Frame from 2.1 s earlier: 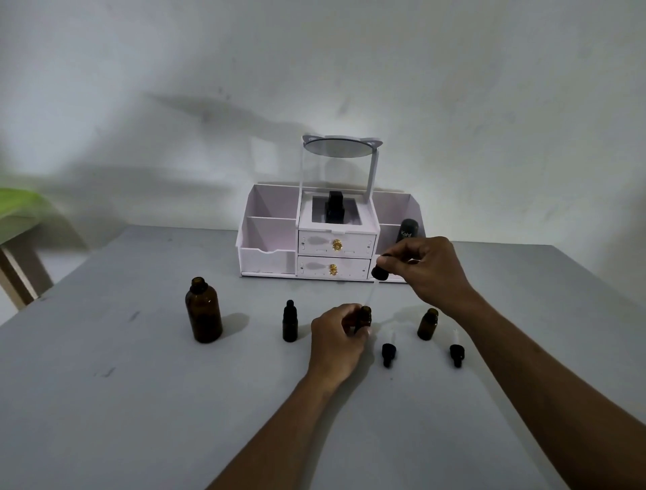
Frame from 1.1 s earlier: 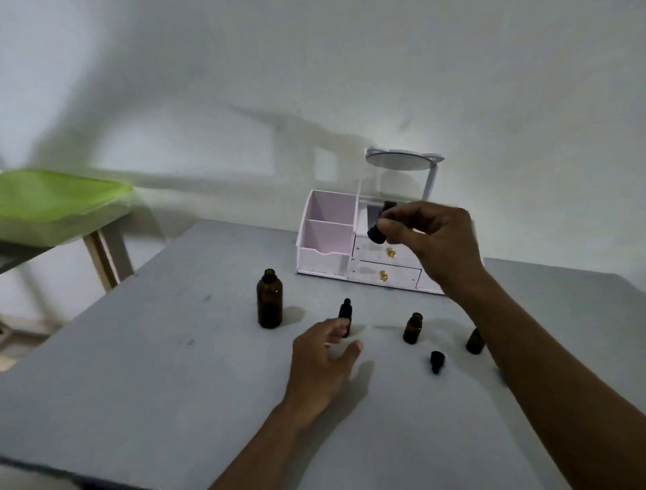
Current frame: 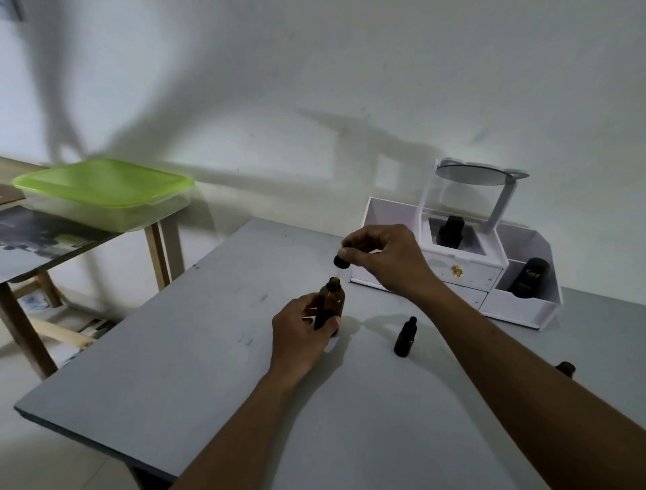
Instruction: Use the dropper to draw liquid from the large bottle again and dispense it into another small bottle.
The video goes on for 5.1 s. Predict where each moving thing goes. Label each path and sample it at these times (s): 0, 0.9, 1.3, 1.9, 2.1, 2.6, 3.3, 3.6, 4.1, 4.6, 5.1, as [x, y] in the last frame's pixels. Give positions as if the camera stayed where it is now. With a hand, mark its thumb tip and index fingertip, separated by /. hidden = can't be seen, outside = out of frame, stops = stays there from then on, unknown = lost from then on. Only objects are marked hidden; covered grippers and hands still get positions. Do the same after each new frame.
large glass dropper with black cap: [341, 262] [335, 283] [341, 259] [459, 217] [506, 248] [533, 293] [520, 299] [519, 302] [516, 304] [522, 295] [432, 230]
left hand: [339, 316]/[321, 292] [338, 316]/[322, 294] [338, 318]/[322, 295] [387, 367]/[373, 345] [450, 383]/[437, 361] [497, 368]/[473, 337] [490, 362]/[475, 335] [489, 362]/[475, 337] [489, 362]/[475, 337] [494, 363]/[479, 343] [368, 350]/[353, 324]
right hand: [342, 252]/[345, 247] [336, 270]/[334, 270] [341, 248]/[343, 245] [468, 204]/[469, 205] [509, 234]/[510, 230] [536, 280]/[535, 277] [523, 287]/[521, 284] [522, 289]/[521, 289] [519, 291]/[519, 290] [523, 282]/[526, 279] [442, 220]/[442, 212]

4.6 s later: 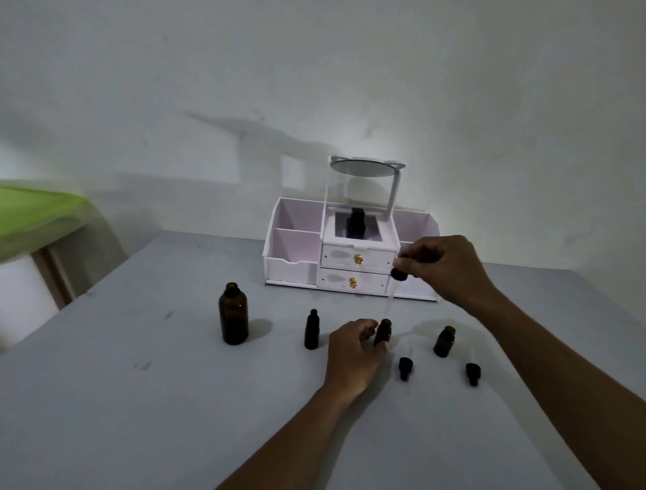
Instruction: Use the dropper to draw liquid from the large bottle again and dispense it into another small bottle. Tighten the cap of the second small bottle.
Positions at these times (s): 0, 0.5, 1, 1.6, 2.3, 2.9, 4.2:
large glass dropper with black cap: [399, 274] [304, 225] [245, 239] [232, 289] stops
small black dropper cap: [406, 365] [406, 365] [406, 365] [406, 365] [406, 365] [406, 370] [387, 318]
left hand: [388, 339]/[377, 323] [266, 350]/[250, 327] [241, 322]/[214, 297] [239, 319]/[225, 298] [303, 382]/[295, 368] [378, 352]/[371, 334] [388, 336]/[386, 322]
right hand: [396, 262]/[399, 259] [309, 215]/[308, 207] [244, 227]/[247, 222] [228, 279]/[230, 271] [387, 333]/[382, 321] [410, 368]/[395, 360] [380, 320]/[387, 310]

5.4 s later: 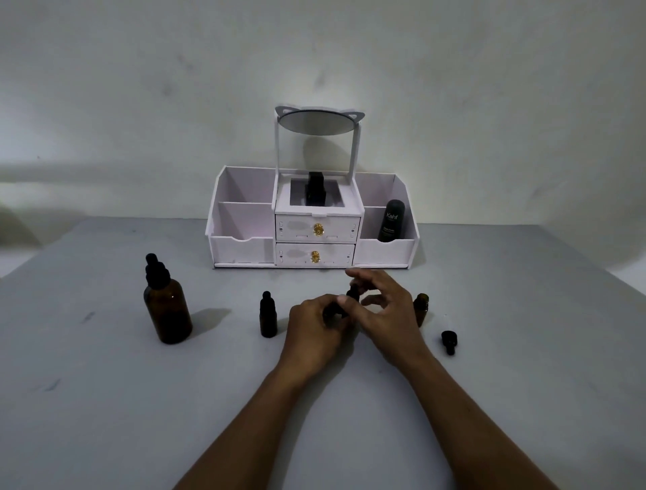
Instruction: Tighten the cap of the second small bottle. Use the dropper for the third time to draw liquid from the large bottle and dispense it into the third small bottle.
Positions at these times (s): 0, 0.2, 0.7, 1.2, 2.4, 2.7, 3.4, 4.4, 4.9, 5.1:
large glass dropper with black cap: [157, 274] [157, 274] [157, 274] [157, 274] [155, 278] [159, 276] [133, 169] [465, 231] [448, 245] [448, 247]
left hand: [357, 313]/[356, 302] [357, 313]/[356, 299] [355, 313]/[354, 297] [360, 321]/[342, 292] [184, 313]/[164, 290] [184, 309]/[165, 290] [179, 318]/[132, 286] [432, 324]/[401, 297] [437, 318]/[405, 288] [438, 316]/[416, 292]
right hand: [341, 298]/[347, 270] [342, 298]/[346, 275] [342, 299]/[348, 272] [354, 286]/[366, 257] [137, 263]/[142, 255] [144, 257]/[147, 259] [115, 148]/[126, 147] [465, 215]/[466, 216] [448, 231]/[450, 230] [448, 232]/[449, 233]

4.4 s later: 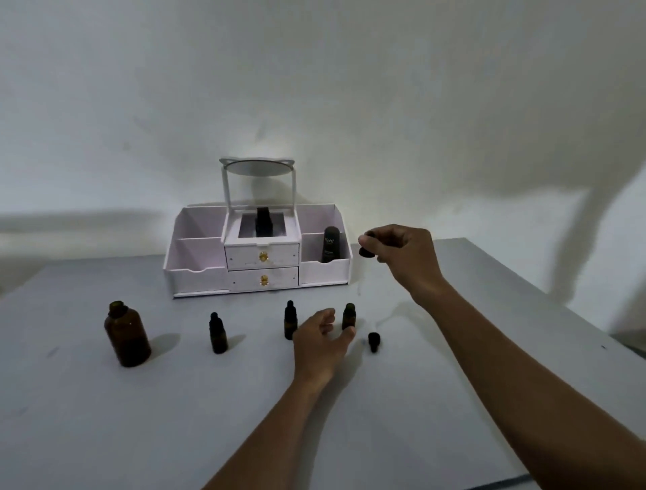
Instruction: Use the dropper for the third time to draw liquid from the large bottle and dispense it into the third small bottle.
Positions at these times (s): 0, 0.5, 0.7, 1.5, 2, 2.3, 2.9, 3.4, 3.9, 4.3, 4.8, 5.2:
large glass dropper with black cap: [367, 251] [361, 262] [362, 263] [357, 266] [254, 219] [138, 243] [115, 261] [117, 308] [117, 308] [106, 250] [275, 217] [376, 244]
left hand: [355, 327]/[333, 308] [361, 322]/[338, 300] [362, 321]/[346, 303] [356, 319]/[344, 304] [243, 357]/[236, 347] [112, 361]/[98, 348] [134, 336]/[102, 313] [132, 337]/[115, 317] [131, 335]/[116, 317] [131, 347]/[98, 330] [274, 365]/[271, 358] [351, 328]/[335, 304]
right hand: [361, 239]/[364, 239] [356, 251]/[358, 250] [357, 252]/[359, 252] [352, 255]/[354, 255] [252, 207]/[252, 202] [134, 231]/[135, 227] [105, 249]/[109, 247] [104, 295]/[108, 292] [106, 295]/[108, 297] [94, 237]/[102, 236] [270, 200]/[273, 201] [373, 232]/[375, 233]

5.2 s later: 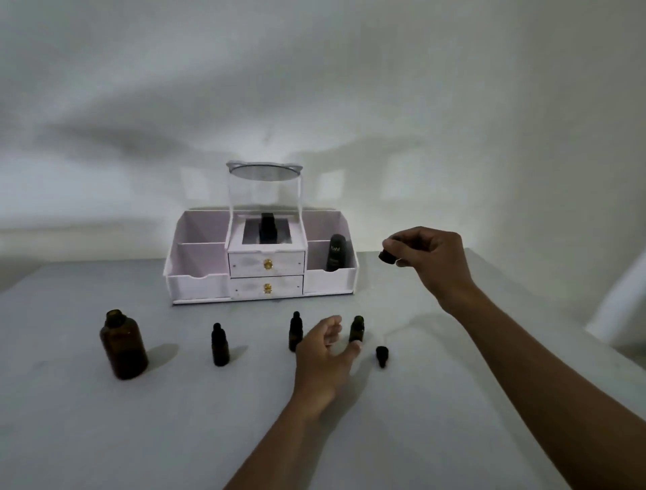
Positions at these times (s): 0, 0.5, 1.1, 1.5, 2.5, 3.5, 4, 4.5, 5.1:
large glass dropper with black cap: [389, 256] [383, 275] [374, 279] [375, 281] [304, 219] [115, 262] [109, 316] [98, 275] [268, 225]
left hand: [360, 342]/[343, 317] [366, 335]/[349, 310] [362, 332]/[354, 314] [362, 333]/[352, 314] [289, 376]/[282, 362] [133, 352]/[113, 329] [130, 349]/[113, 329] [134, 352]/[105, 332] [239, 385]/[219, 367]
right hand: [387, 243]/[389, 244] [381, 263]/[382, 263] [374, 268]/[375, 270] [375, 269]/[377, 275] [308, 207]/[308, 204] [110, 250]/[115, 248] [101, 303]/[104, 304] [88, 259]/[95, 259] [267, 208]/[270, 210]

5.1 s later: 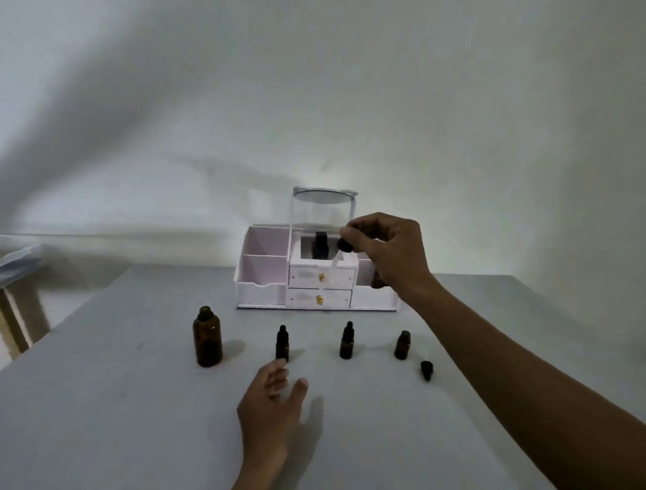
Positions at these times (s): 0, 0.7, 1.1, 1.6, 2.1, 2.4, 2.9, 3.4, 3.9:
large glass dropper with black cap: [345, 245] [440, 292] [432, 297] [428, 300] [429, 288] [391, 254] [227, 263] [214, 267] [206, 312]
left hand: [306, 379]/[289, 362] [417, 355]/[396, 331] [418, 348]/[398, 325] [412, 346]/[402, 330] [416, 354]/[397, 329] [369, 384]/[360, 367] [201, 364]/[181, 348] [219, 340]/[192, 321] [215, 340]/[202, 324]
right hand: [346, 231]/[347, 232] [438, 281]/[440, 283] [430, 286]/[433, 288] [426, 289]/[429, 294] [427, 276]/[430, 279] [395, 242]/[395, 241] [227, 252]/[229, 250] [211, 256]/[215, 256] [200, 302]/[204, 298]

